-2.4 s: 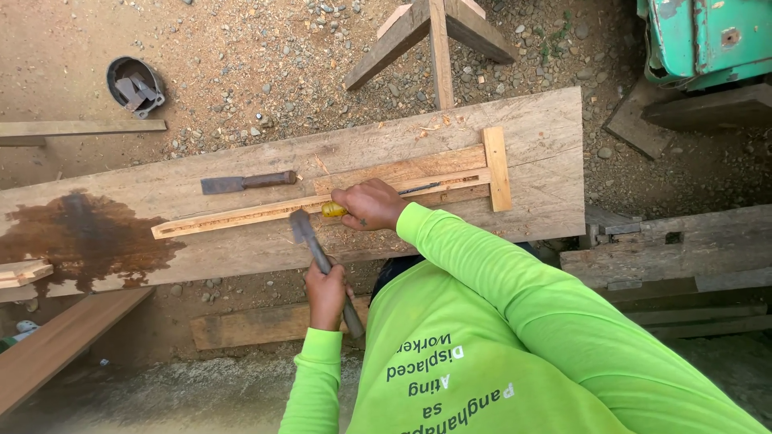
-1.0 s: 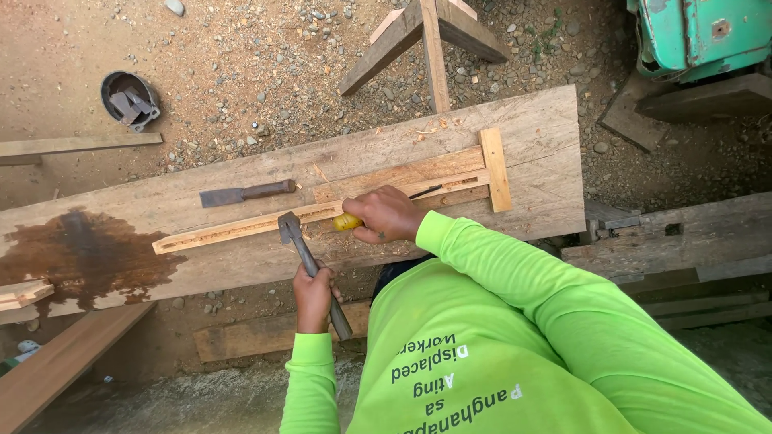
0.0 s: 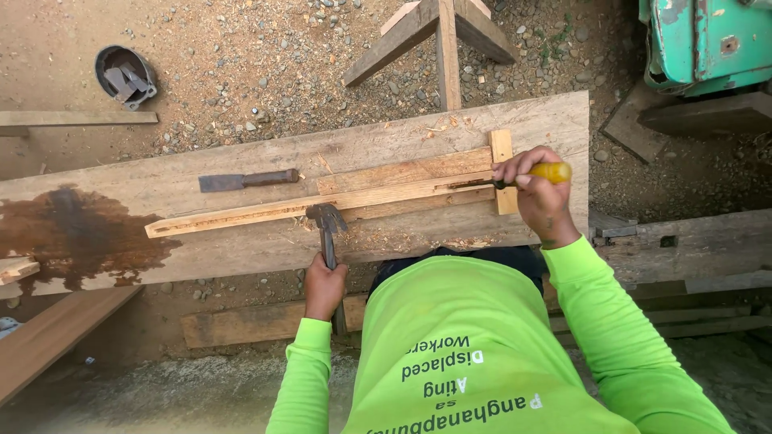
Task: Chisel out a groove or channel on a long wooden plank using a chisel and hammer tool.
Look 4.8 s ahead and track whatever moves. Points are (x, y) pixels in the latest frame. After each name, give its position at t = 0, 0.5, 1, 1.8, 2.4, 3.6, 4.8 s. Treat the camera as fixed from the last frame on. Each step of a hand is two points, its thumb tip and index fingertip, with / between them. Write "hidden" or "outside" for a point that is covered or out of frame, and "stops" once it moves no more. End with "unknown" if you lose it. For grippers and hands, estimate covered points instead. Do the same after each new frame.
claw hammer: (328, 247) (329, 246) (330, 246) (327, 244) (324, 243) (348, 204) (606, 129)
yellow-handled chisel: (509, 180) (506, 173) (488, 181) (516, 168) (537, 168) stops
left hand: (342, 266)/(336, 266) (343, 266)/(337, 265) (344, 265)/(337, 266) (338, 264)/(330, 263) (335, 265)/(326, 263) (350, 232)/(340, 225) (586, 115)/(586, 109)
right hand: (522, 179)/(526, 175) (513, 168)/(516, 163) (473, 183)/(478, 179) (527, 168)/(541, 150) (558, 152)/(571, 151) (566, 152)/(578, 153) (562, 157)/(568, 159)

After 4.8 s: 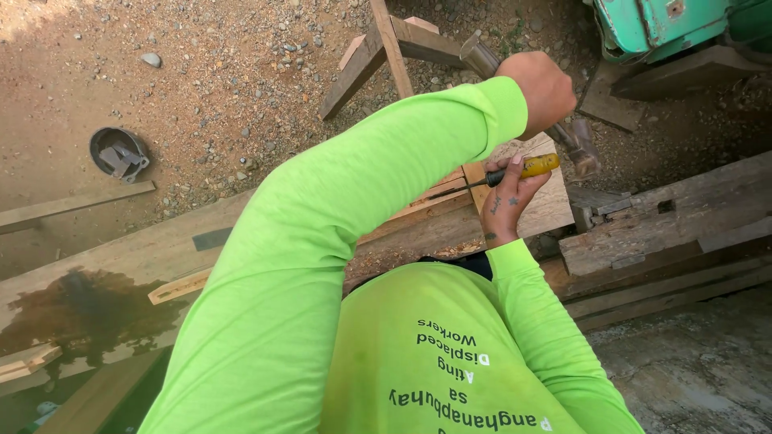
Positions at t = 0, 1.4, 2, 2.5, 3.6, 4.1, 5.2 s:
claw hammer: (549, 124) (413, 148) (327, 291) (340, 289) (369, 302) (394, 326) (418, 274)
yellow-handled chisel: (501, 175) (521, 180) (422, 201) (422, 197) (491, 177) (471, 165) (404, 199)
left hand: (527, 115)/(527, 109) (399, 175)/(397, 159) (338, 311)/(335, 307) (346, 309)/(342, 301) (383, 321)/(376, 315) (414, 341)/(410, 338) (427, 294)/(425, 291)
right hand: (519, 156)/(527, 156) (542, 144)/(545, 145) (405, 208)/(416, 200) (403, 206)/(418, 198) (463, 195)/(452, 180) (455, 186)/(450, 172) (395, 206)/(394, 201)

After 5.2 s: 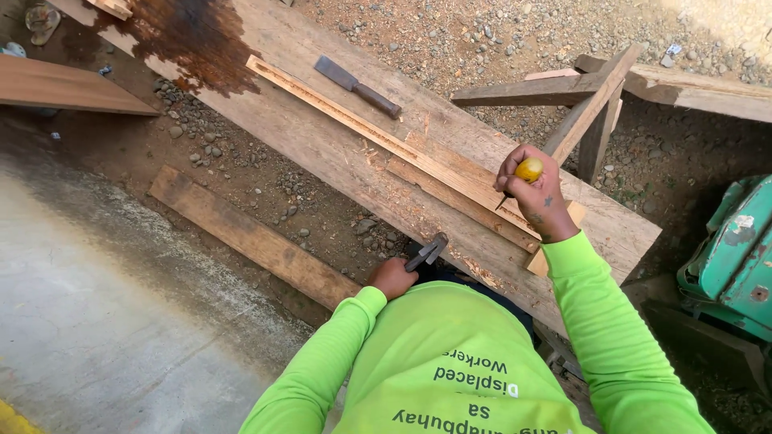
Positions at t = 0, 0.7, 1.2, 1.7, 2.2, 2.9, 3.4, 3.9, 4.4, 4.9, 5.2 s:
claw hammer: (421, 257) (418, 253) (420, 254) (420, 253) (420, 254) (426, 252) (428, 243) (432, 238) (432, 240) (424, 240) (424, 242)
yellow-handled chisel: (519, 181) (515, 170) (500, 166) (497, 166) (499, 167) (514, 178) (514, 173) (517, 175) stops
left hand: (415, 276)/(412, 274) (412, 271)/(407, 270) (415, 271)/(409, 269) (416, 271)/(408, 270) (414, 270)/(407, 269) (417, 271)/(408, 271) (419, 262)/(407, 266) (422, 261)/(412, 262) (418, 261)/(410, 261) (409, 262)/(403, 263) (412, 263)/(404, 262)
right hand: (506, 180)/(510, 175) (488, 169)/(502, 177) (474, 169)/(488, 175) (471, 167)/(485, 173) (473, 166)/(488, 173) (491, 165)/(502, 176) (488, 166)/(499, 174) (489, 170)/(501, 178) (491, 167)/(500, 175) (496, 176)/(503, 184) (493, 174)/(501, 181)

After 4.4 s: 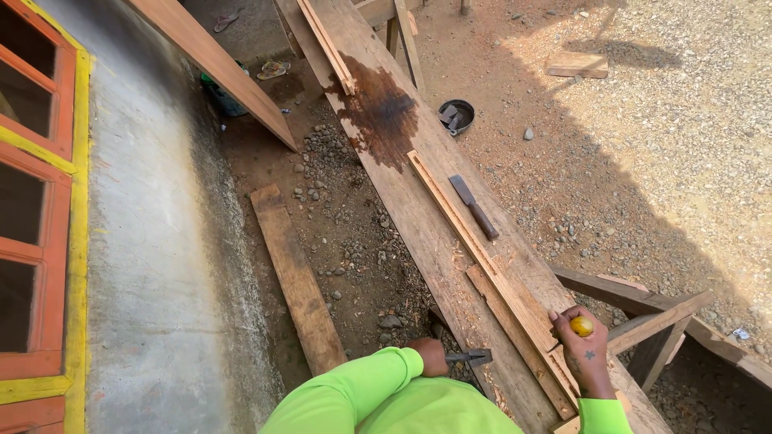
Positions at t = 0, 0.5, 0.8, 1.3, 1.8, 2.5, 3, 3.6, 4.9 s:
yellow-handled chisel: (573, 332) (574, 342) (572, 338) (576, 335) (576, 315) (570, 300) (569, 299) (571, 300) (578, 310)
right hand: (554, 314)/(559, 326) (554, 324)/(558, 336) (553, 321)/(557, 331) (557, 317)/(560, 327) (552, 297)/(562, 313) (545, 289)/(555, 306) (544, 288)/(556, 305) (547, 289)/(558, 307) (554, 296)/(563, 313)

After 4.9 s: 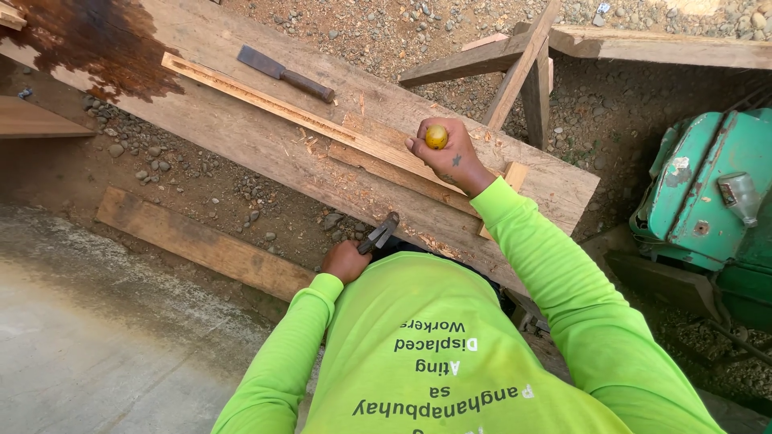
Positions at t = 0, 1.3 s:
claw hammer: (375, 237) (390, 162)
left hand: (370, 256)/(365, 253) (380, 191)/(369, 189)
right hand: (408, 141)/(425, 153) (397, 157)/(401, 154)

